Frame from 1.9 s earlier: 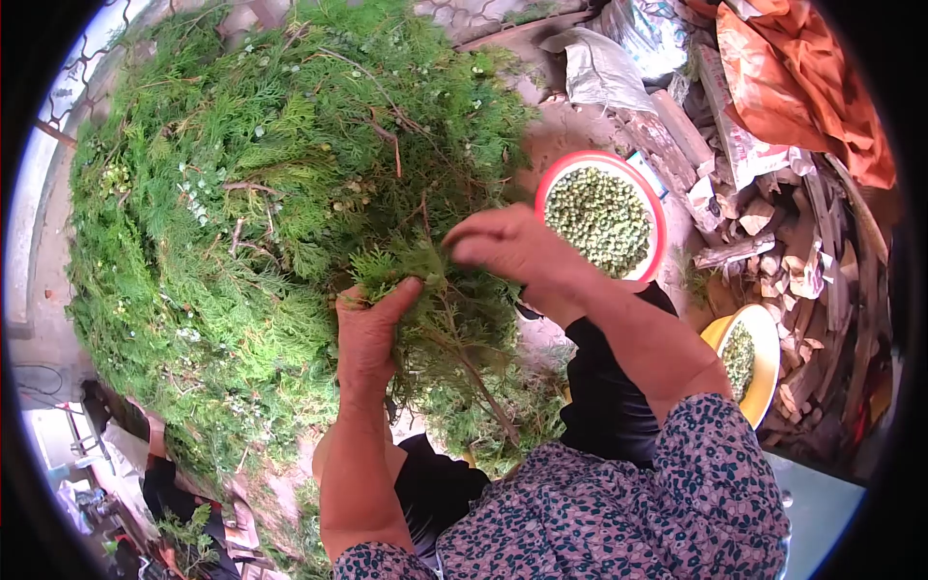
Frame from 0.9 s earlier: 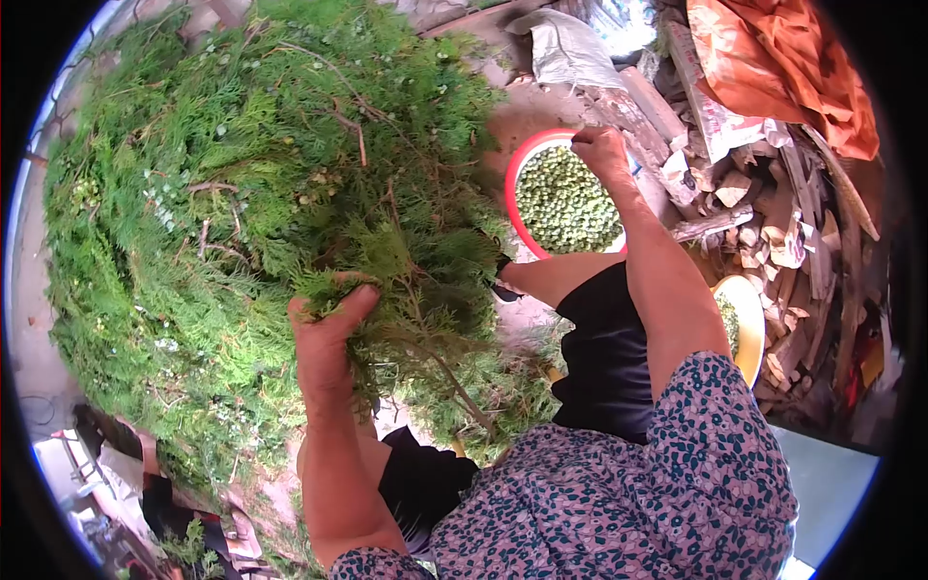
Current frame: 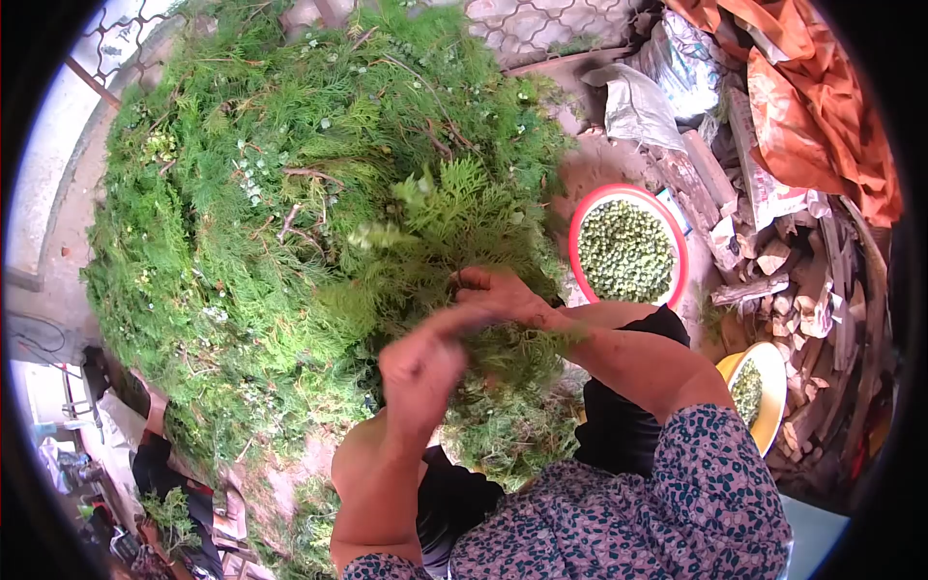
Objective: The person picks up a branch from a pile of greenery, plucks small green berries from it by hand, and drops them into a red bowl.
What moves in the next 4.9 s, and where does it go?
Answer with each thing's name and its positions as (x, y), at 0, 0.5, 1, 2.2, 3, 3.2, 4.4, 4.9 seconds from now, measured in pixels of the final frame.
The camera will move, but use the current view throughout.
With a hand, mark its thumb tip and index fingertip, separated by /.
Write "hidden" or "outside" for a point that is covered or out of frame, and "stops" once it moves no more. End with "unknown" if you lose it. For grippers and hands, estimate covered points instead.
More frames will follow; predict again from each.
leafy cypress branch with forked stem: (457, 268) (416, 333) (413, 342) (420, 340) (428, 260) (418, 224) (394, 319) (407, 330)
left hand: (491, 363)/(494, 313) (433, 293)/(422, 271) (412, 291)/(413, 284) (413, 272)/(414, 289) (281, 293)/(288, 278) (307, 287)/(308, 274) (319, 277)/(306, 271) (353, 291)/(335, 282)
right hand: (455, 299)/(446, 289) (421, 342)/(415, 328) (433, 302)/(428, 286) (481, 367)/(453, 313) (470, 277)/(474, 280) (483, 244)/(468, 239) (450, 325)/(421, 324) (412, 246)/(397, 208)

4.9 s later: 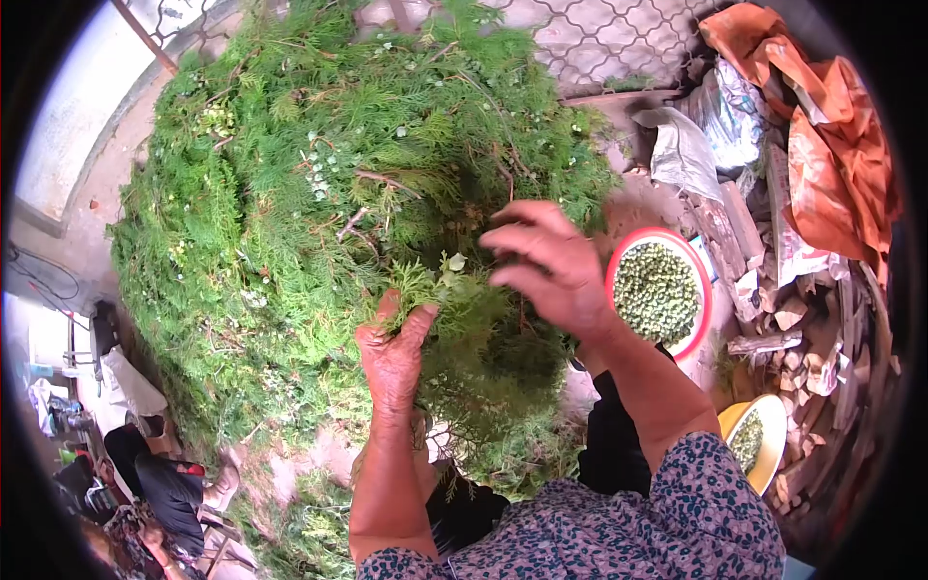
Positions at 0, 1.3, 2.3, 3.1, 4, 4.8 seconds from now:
leafy cypress branch with forked stem: (471, 348) (495, 356) (497, 361) (503, 362) (491, 354) (497, 354)
left hand: (426, 305)/(405, 293) (465, 324)/(455, 302) (470, 333)/(463, 314) (486, 328)/(484, 310) (442, 290)/(418, 287) (479, 304)/(472, 285)
right hand: (500, 275)/(495, 240) (508, 261)/(501, 259) (524, 247)/(513, 246) (500, 284)/(493, 285) (526, 259)/(516, 255) (493, 287)/(485, 276)

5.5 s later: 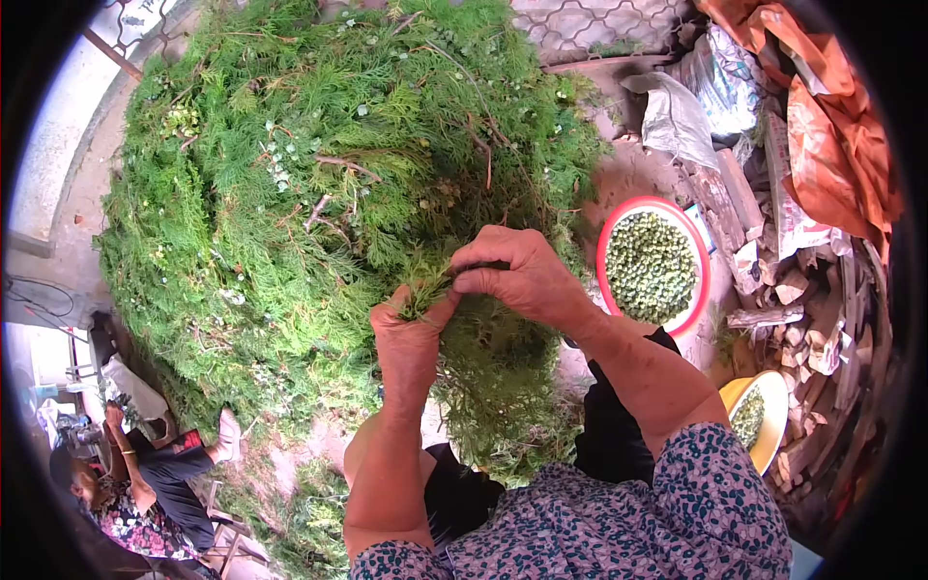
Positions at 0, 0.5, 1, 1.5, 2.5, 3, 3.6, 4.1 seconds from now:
leafy cypress branch with forked stem: (476, 348) (479, 350) (495, 354) (509, 370) (533, 441) (524, 406) (543, 364) (518, 359)
left hand: (456, 293)/(450, 273) (451, 286)/(442, 271) (461, 290)/(453, 276) (407, 314)/(425, 317) (349, 470)/(361, 448) (309, 448)/(317, 421) (455, 460)/(455, 454) (523, 475)/(507, 453)
right hand: (464, 286)/(458, 267) (474, 270)/(473, 260) (486, 284)/(482, 270) (636, 227)/(629, 220) (607, 432)/(614, 398) (582, 435)/(573, 419) (582, 421)/(558, 429) (524, 430)/(514, 429)

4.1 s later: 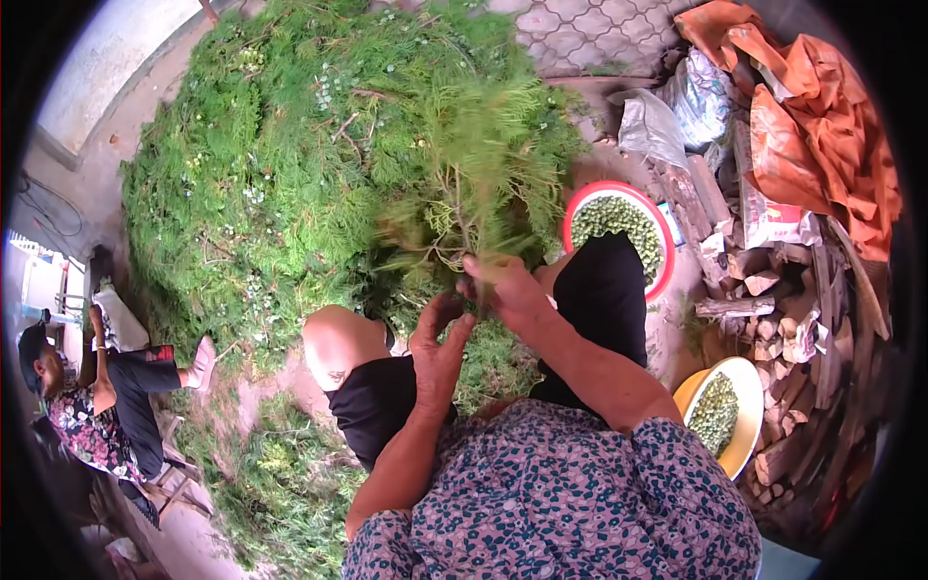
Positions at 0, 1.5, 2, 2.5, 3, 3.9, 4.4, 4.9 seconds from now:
leafy cypress branch with forked stem: (467, 188) (377, 191) (212, 403) hidden hidden hidden hidden hidden
green cypress branch with long bare stem: hidden hidden hidden hidden (464, 238) (448, 195) (422, 193) (384, 241)
left hand: (467, 317)/(455, 297) (366, 308)/(384, 303) (228, 490)/(229, 486) outside/(234, 577) (301, 263)/(310, 257) (343, 249)/(349, 245) (407, 260)/(412, 248) (371, 255)/(379, 234)
right hand: (469, 257)/(462, 263) (469, 270)/(464, 262) (466, 274)/(461, 271) (477, 258)/(477, 258) (506, 258)/(503, 259) (468, 176)/(467, 185) (471, 183)/(463, 178) (450, 239)/(421, 228)

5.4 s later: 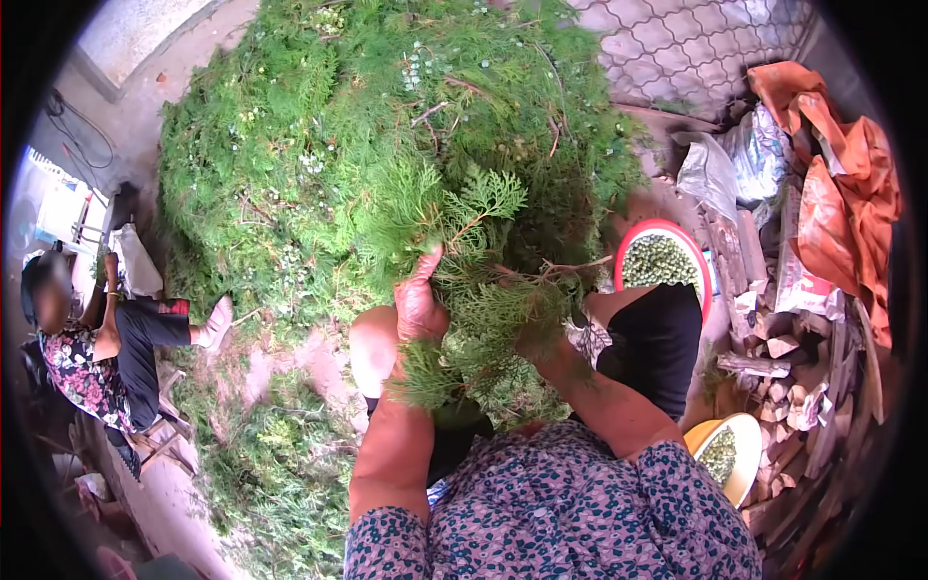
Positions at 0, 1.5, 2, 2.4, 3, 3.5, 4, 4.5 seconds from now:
green cypress branch with long bare stem: (464, 268) (470, 287) (472, 286) (485, 301) (490, 309) (493, 309) (493, 310) (488, 293)
left hand: (429, 244)/(440, 241) (462, 271)/(458, 258) (449, 279)/(447, 270) (458, 281)/(450, 269) (471, 277)/(464, 266) (479, 276)/(468, 263) (487, 277)/(476, 262) (465, 260)/(457, 247)
right hand: (528, 290)/(500, 277) (491, 254)/(483, 240) (530, 226)/(528, 214) (488, 271)/(487, 254) (513, 249)/(501, 243) (525, 239)/(505, 236) (498, 269)/(497, 259) (544, 232)/(531, 233)

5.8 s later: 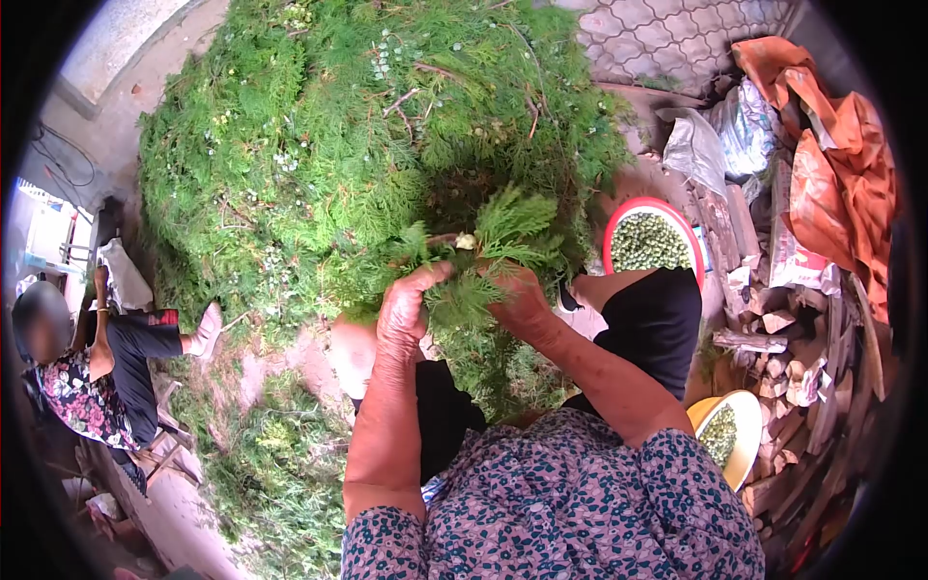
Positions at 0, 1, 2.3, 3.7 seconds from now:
green cypress branch with long bare stem: (464, 268) (447, 261) (488, 278) (520, 256)
left hand: (440, 265)/(444, 254) (481, 288)/(496, 259) (501, 308)/(513, 289) (440, 247)/(449, 239)
right hand: (483, 292)/(476, 270) (504, 277)/(508, 248) (534, 242)/(526, 251) (626, 197)/(605, 202)

